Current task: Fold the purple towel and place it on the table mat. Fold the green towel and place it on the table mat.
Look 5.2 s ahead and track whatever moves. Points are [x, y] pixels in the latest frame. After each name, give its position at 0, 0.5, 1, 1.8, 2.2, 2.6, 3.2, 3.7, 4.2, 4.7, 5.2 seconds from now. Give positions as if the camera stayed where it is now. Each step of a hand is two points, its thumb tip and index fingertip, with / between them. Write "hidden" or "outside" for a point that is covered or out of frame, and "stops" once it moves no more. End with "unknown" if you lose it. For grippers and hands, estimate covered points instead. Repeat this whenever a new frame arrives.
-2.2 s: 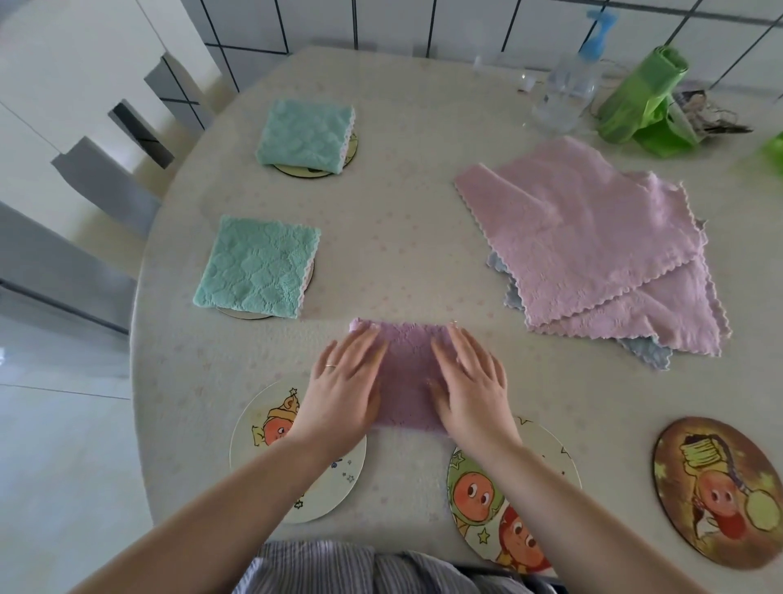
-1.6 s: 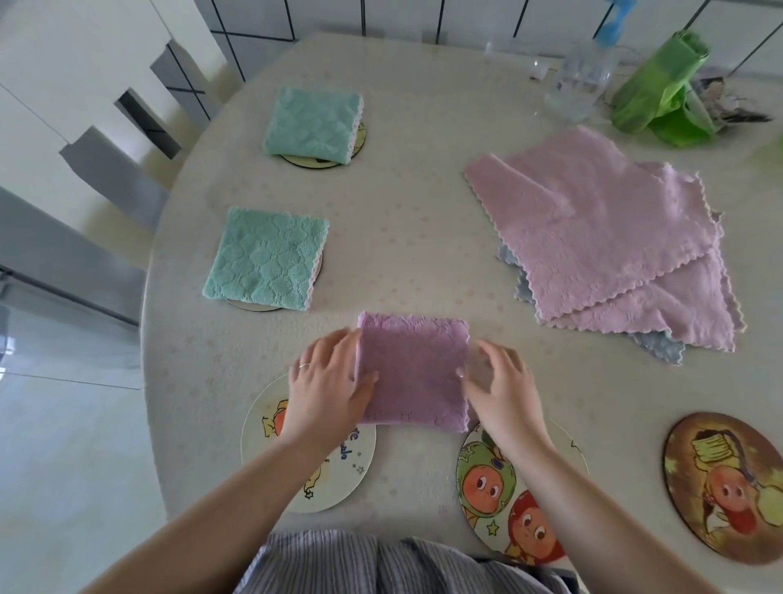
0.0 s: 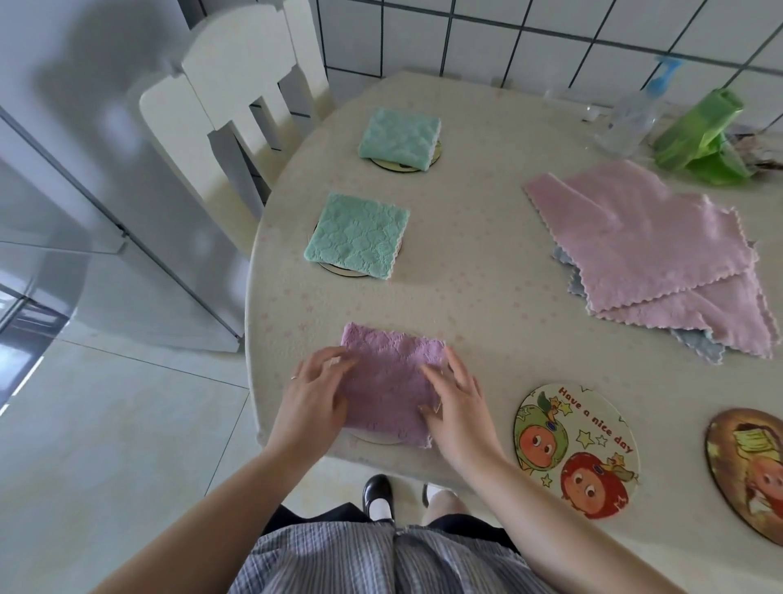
green towel with pink reverse: [635, 233] [635, 233] [635, 233] [644, 229] [647, 221] [710, 175] [719, 209] [707, 318] [605, 445] [585, 416] [590, 409]
left hand: [331, 396]/[354, 361] [384, 403]/[376, 351] [547, 349]/[554, 344] [629, 298]/[626, 279] [623, 273]/[622, 269] [690, 145]/[681, 146] [716, 71]/[750, 52] [587, 269]/[619, 272] [514, 409]/[519, 415] [506, 348]/[496, 321] [522, 344]/[508, 309]
right hand: [422, 402]/[420, 356] [412, 415]/[421, 356] [590, 347]/[581, 335] [733, 293]/[707, 278] [741, 272]/[720, 254] outside outside outside [718, 451]/[696, 455] [699, 393]/[690, 394] [692, 388]/[698, 374]

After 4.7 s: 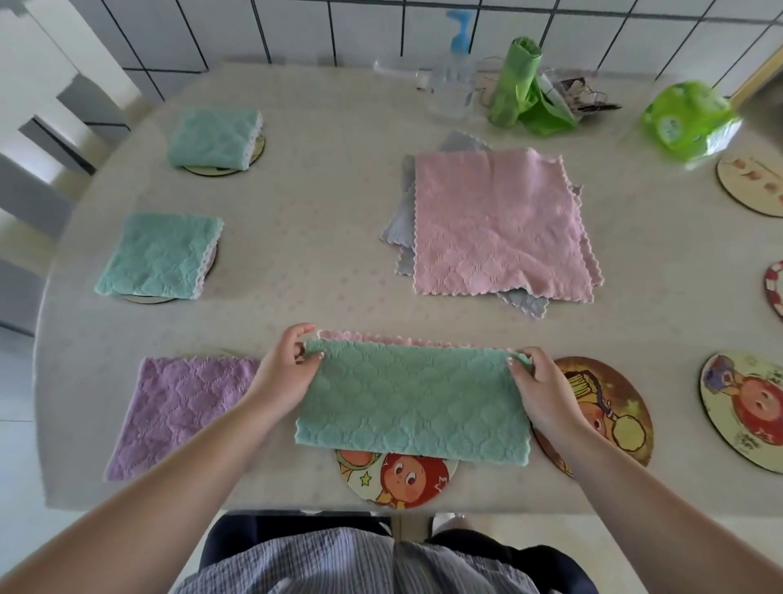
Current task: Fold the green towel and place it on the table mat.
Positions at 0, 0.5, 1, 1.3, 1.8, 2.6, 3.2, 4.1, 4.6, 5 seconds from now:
green towel with pink reverse: [414, 399] [415, 390] [413, 385] [407, 389] [405, 394] [388, 432] [387, 436] [385, 365] [389, 360] [383, 357]
left hand: [320, 348]/[313, 321] [331, 342]/[315, 307] [392, 424]/[394, 379] [403, 455]/[407, 441] [399, 436]/[403, 434] [346, 430]/[350, 385] [328, 481]/[364, 454] [344, 364]/[332, 328] [353, 363]/[341, 321] [383, 375]/[362, 328]
right hand: [510, 354]/[509, 356] [502, 351]/[513, 334] [426, 430]/[440, 388] [428, 353]/[422, 331] [410, 343]/[416, 331] [427, 429]/[420, 365] [457, 471]/[420, 443] [427, 359]/[435, 326] [433, 356]/[429, 316] [387, 368]/[396, 317]

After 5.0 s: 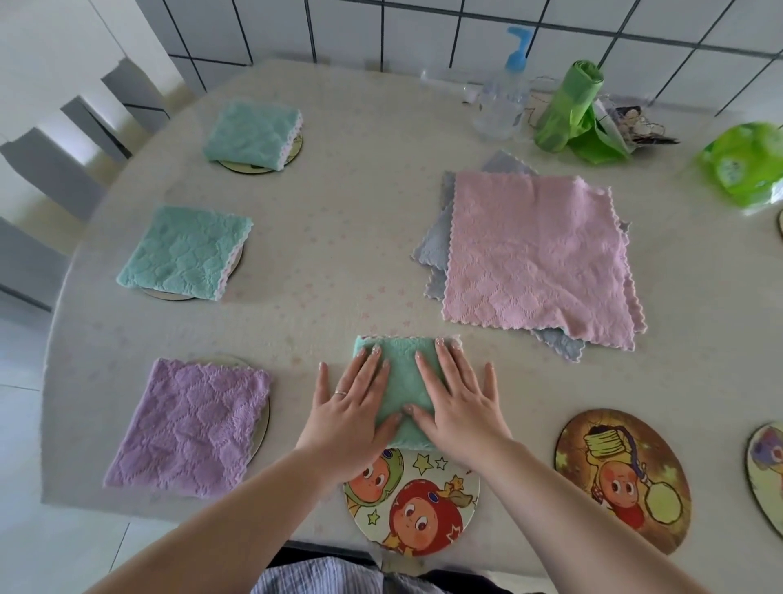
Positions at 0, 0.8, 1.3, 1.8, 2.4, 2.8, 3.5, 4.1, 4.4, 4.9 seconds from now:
green towel with pink reverse: [406, 389] [418, 410] [411, 485] [439, 489] stops
green towel with pink reverse: [536, 255] [536, 255] [536, 255] [536, 255] [524, 254] [528, 249] [596, 146] [710, 378] [703, 505] [666, 489]
left hand: [403, 408]/[385, 352] [369, 402]/[383, 377] [361, 480]/[376, 445] [442, 431]/[439, 401] [473, 331]/[471, 318] [481, 333]/[477, 312] [566, 87]/[553, 97] [737, 393]/[716, 401] [692, 545]/[682, 554] [626, 469]/[596, 424]
right hand: [408, 401]/[422, 345] [455, 418]/[457, 383] [447, 497]/[453, 445] [507, 445]/[503, 401] [603, 345]/[592, 325] [625, 314]/[615, 318] [777, 152]/[778, 124] outside outside outside

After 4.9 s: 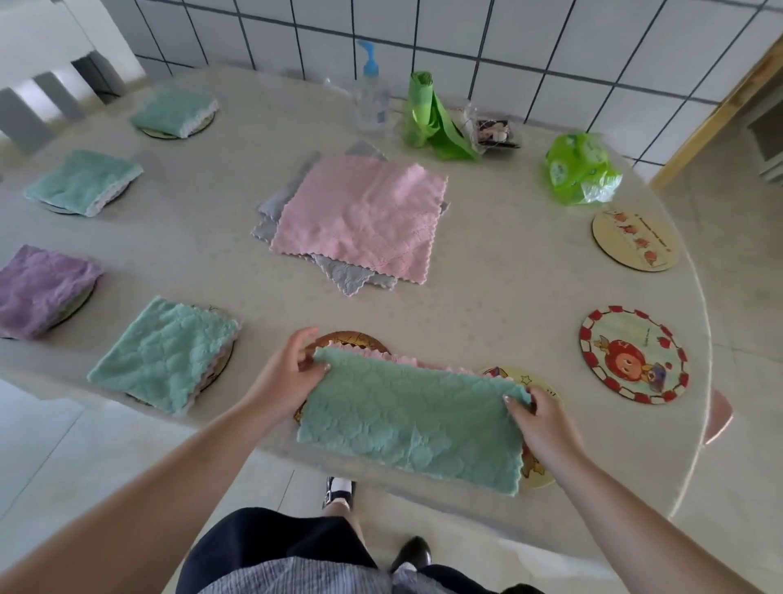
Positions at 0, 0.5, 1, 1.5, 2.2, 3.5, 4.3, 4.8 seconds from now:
green towel with pink reverse: [414, 418] [413, 416] [412, 407] [406, 417] [414, 410] [431, 422] [435, 369] [433, 362]
left hand: [328, 362]/[321, 328] [339, 353]/[329, 319] [387, 443]/[393, 403] [403, 464]/[407, 458] [380, 405]/[378, 381] [373, 495]/[397, 456] [398, 349]/[387, 368] [414, 360]/[405, 319]
right hand: [506, 393]/[513, 388] [506, 386]/[511, 384] [427, 459]/[434, 416] [411, 369]/[413, 355] [451, 394]/[435, 362] [488, 510]/[467, 477] [485, 357]/[477, 359] [467, 350]/[474, 316]

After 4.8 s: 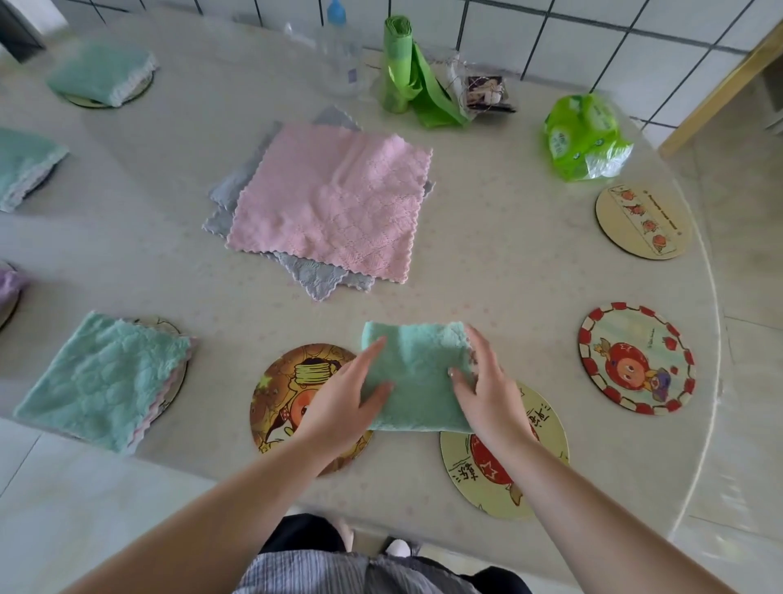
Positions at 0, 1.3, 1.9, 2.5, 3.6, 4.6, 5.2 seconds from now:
green towel with pink reverse: [416, 376] [417, 377] [355, 390] [314, 409] [312, 400] stops
green towel with pink reverse: [335, 198] [335, 198] [335, 198] [335, 198] [331, 195] [347, 142] [499, 134]
left hand: [392, 380]/[382, 331] [359, 373]/[345, 335] [302, 379]/[317, 356] [261, 401]/[277, 378] [244, 263]/[254, 246] [241, 94]/[239, 91] outside
right hand: [453, 366]/[461, 325] [468, 376]/[477, 346] [392, 408]/[390, 393] [343, 433]/[347, 397] [378, 291]/[378, 273] [444, 156]/[442, 147] [744, 16]/[724, 16]

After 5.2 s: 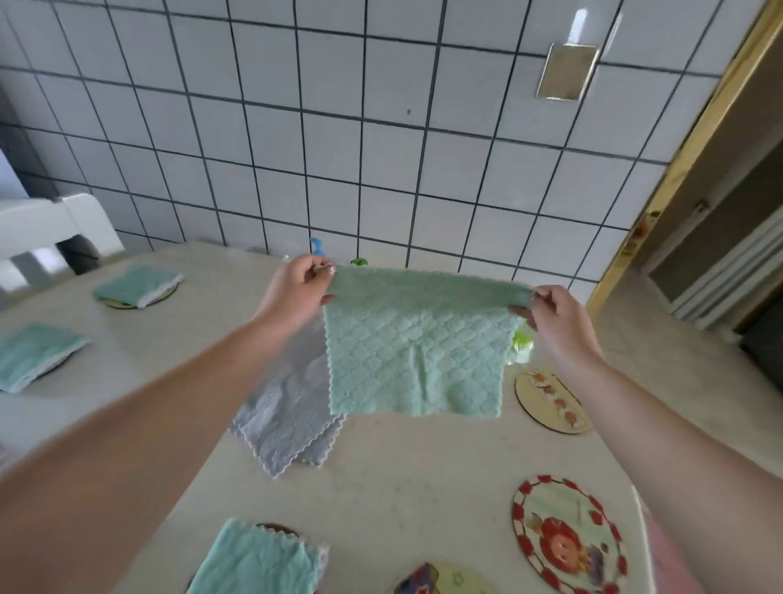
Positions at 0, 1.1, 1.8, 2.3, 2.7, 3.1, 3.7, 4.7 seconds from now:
green towel with pink reverse: [420, 343] [480, 592] [472, 565] [473, 564] [468, 567] [472, 555] outside outside
left hand: [330, 267]/[334, 268] [382, 551]/[381, 533] [387, 507]/[376, 475] outside/[444, 554] outside outside outside/[430, 543] outside
right hand: [532, 295]/[525, 293] [581, 576]/outside [555, 527]/[562, 536] outside/[505, 568] [474, 508]/[465, 491] [478, 501]/[480, 499] [502, 590]/[483, 534] outside

